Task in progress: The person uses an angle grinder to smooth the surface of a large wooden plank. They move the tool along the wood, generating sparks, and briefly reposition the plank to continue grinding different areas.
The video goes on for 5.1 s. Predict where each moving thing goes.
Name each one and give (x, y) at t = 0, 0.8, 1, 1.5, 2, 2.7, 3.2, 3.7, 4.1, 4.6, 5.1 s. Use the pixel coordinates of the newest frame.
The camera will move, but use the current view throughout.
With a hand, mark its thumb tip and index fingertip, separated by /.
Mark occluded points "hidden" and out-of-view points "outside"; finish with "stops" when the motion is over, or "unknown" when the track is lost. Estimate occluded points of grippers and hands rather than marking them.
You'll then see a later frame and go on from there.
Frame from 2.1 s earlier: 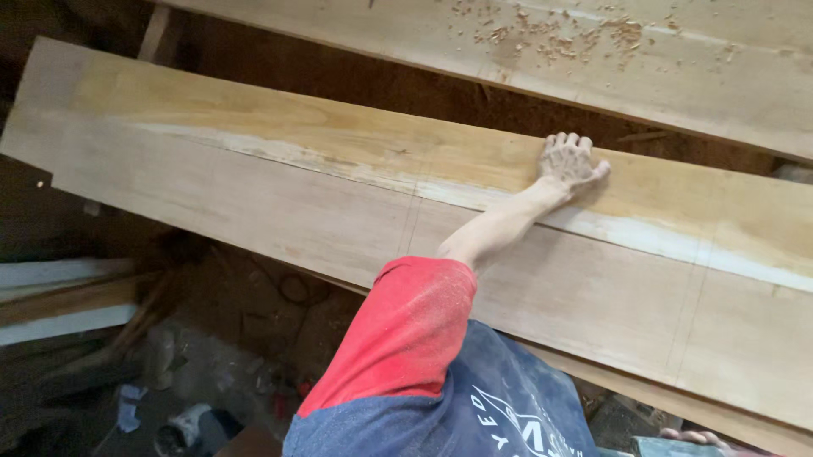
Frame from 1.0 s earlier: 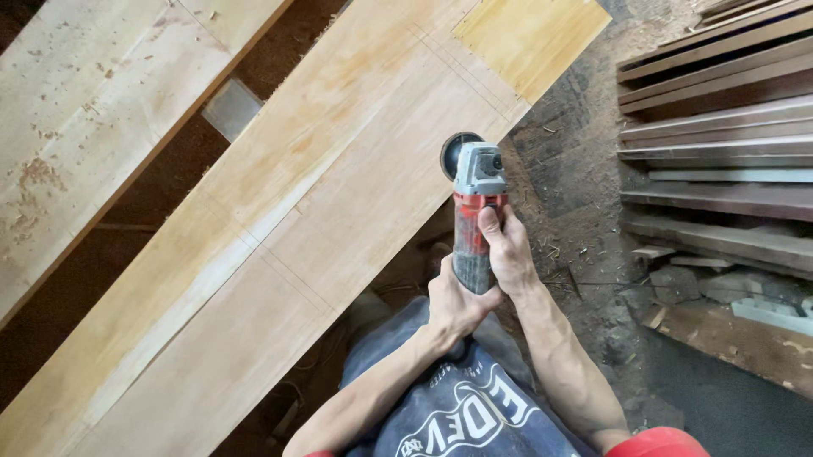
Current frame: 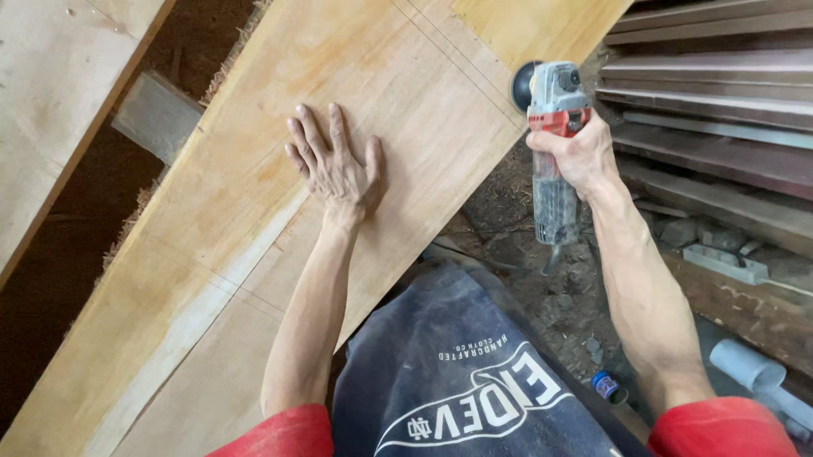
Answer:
grey and red angle grinder: (555, 142) (578, 119) (576, 120) (573, 118) (544, 83) (504, 31) outside (497, 28) outside (521, 17) (518, 30)
left hand: (374, 142)/(331, 106) (369, 140)/(330, 105) (368, 141)/(329, 106) (370, 139)/(330, 103) (369, 140)/(331, 106) (371, 138)/(331, 103) (375, 135)/(333, 95) (387, 97)/(344, 53) stops
right hand: (533, 135)/(548, 113) (545, 126)/(558, 102) (547, 129)/(559, 108) (540, 127)/(555, 101) (518, 98)/(530, 66) (478, 54)/(486, 32) outside (474, 35)/(486, 10) outside (490, 22)/outside (485, 38)/(504, 5)

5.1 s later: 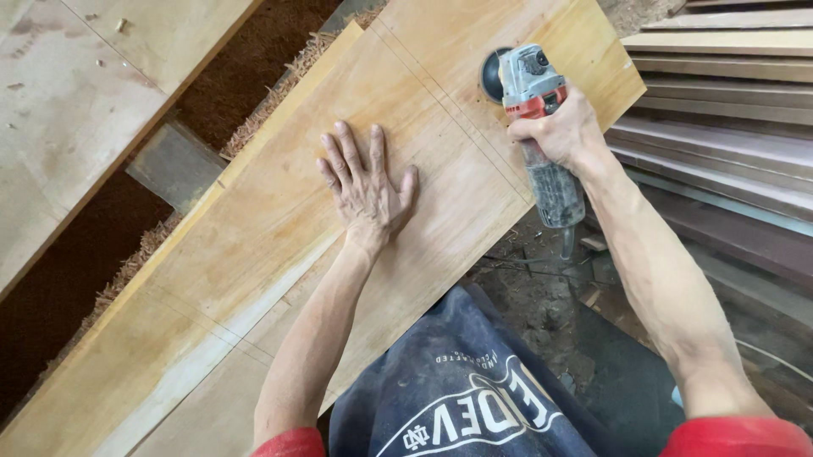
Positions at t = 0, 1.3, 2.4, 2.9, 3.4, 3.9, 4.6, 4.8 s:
grey and red angle grinder: (540, 127) (552, 113) (549, 146) (565, 174) (575, 210) (564, 234) (576, 242) (602, 215)
right hand: (510, 131)/(528, 101) (525, 113)/(545, 79) (520, 153)/(538, 122) (534, 178)/(553, 149) (551, 207)/(568, 183) (555, 231)/(577, 205) (558, 238)/(580, 209) (573, 219)/(589, 193)

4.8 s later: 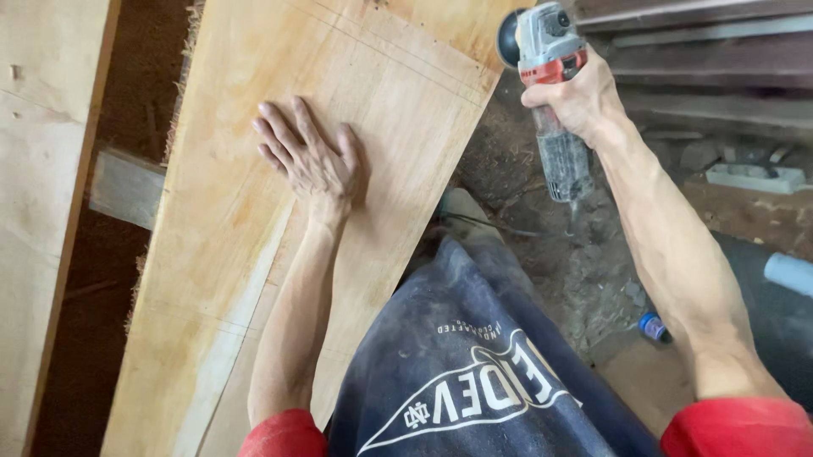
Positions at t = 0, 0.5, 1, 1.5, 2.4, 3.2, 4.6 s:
grey and red angle grinder: (554, 94) (554, 93) (518, 67) (438, 7) (429, 30) (534, 120) outside
left hand: (344, 128)/(291, 96) (357, 132)/(305, 104) (361, 109)/(299, 97) (370, 114)/(305, 93) (365, 111)/(296, 91) (428, 181)/(381, 170) outside
right hand: (520, 110)/(535, 74) (533, 112)/(540, 69) (498, 83)/(506, 30) (417, 29)/outside (408, 49)/outside (577, 62)/(509, 91) outside

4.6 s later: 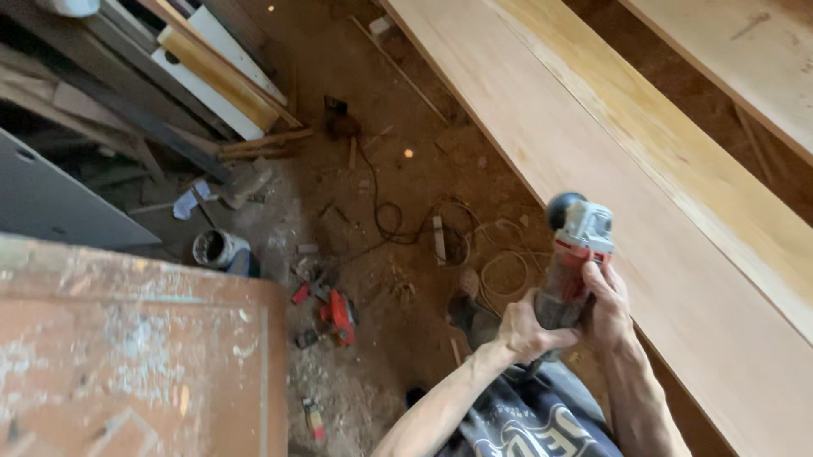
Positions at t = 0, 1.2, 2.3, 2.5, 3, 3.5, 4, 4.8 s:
grey and red angle grinder: (573, 267) (482, 17) outside outside outside outside outside outside
left hand: (574, 335)/(549, 300) (458, 39)/(461, 52) outside outside outside outside stops
right hand: (589, 264)/(577, 245) (480, 5)/(494, 20) outside outside outside outside outside outside

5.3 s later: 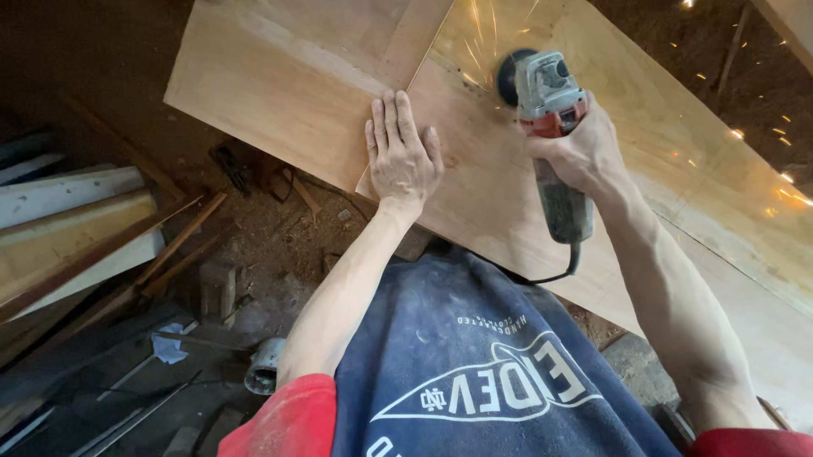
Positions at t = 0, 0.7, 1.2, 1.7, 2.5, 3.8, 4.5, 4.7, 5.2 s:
grey and red angle grinder: (555, 137) (600, 75) (598, 75) (541, 157) (500, 135) (488, 141) (568, 203) (579, 204) (513, 126)
long two-tone wooden plank: (661, 222) (661, 222) (661, 222) (661, 222) (661, 222) (661, 222) (661, 222) (661, 222) (644, 192)
left hand: (430, 129)/(397, 93) (430, 129)/(398, 94) (430, 127)/(398, 90) (429, 126)/(397, 91) (425, 111)/(402, 75) (536, 105)/(532, 103) (617, 180)/(610, 174) (631, 188)/(624, 181) (400, 102)/(392, 86)
right hand: (537, 136)/(555, 100) (563, 84)/(589, 42) (574, 72)/(595, 36) (527, 160)/(549, 130) (473, 142)/(515, 113) (466, 131)/(513, 116) (546, 198)/(576, 181) (555, 202)/(587, 179) (485, 133)/(516, 102)

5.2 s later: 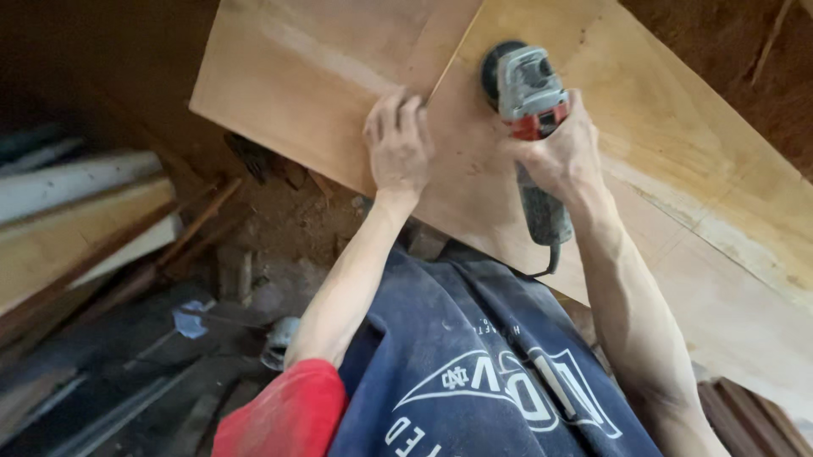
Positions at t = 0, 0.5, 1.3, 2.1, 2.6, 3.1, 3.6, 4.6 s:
grey and red angle grinder: (536, 137) (531, 109) (599, 121) (583, 153) (485, 156) (555, 207) (527, 163) (606, 235)
long two-tone wooden plank: (667, 209) (668, 214) (693, 216) (681, 218) (658, 200) stops
left hand: (420, 108)/(413, 93) (426, 110)/(417, 94) (463, 95)/(439, 65) (461, 92)/(441, 63) (508, 126)/(518, 102) (615, 216)/(618, 215) (604, 152)/(588, 151) (673, 250)/(668, 243)
right hand: (507, 144)/(541, 112) (490, 125)/(521, 82) (569, 126)/(605, 91) (559, 159)/(596, 128) (457, 161)/(499, 123) (533, 217)/(548, 198) (508, 173)/(529, 150) (580, 234)/(604, 215)

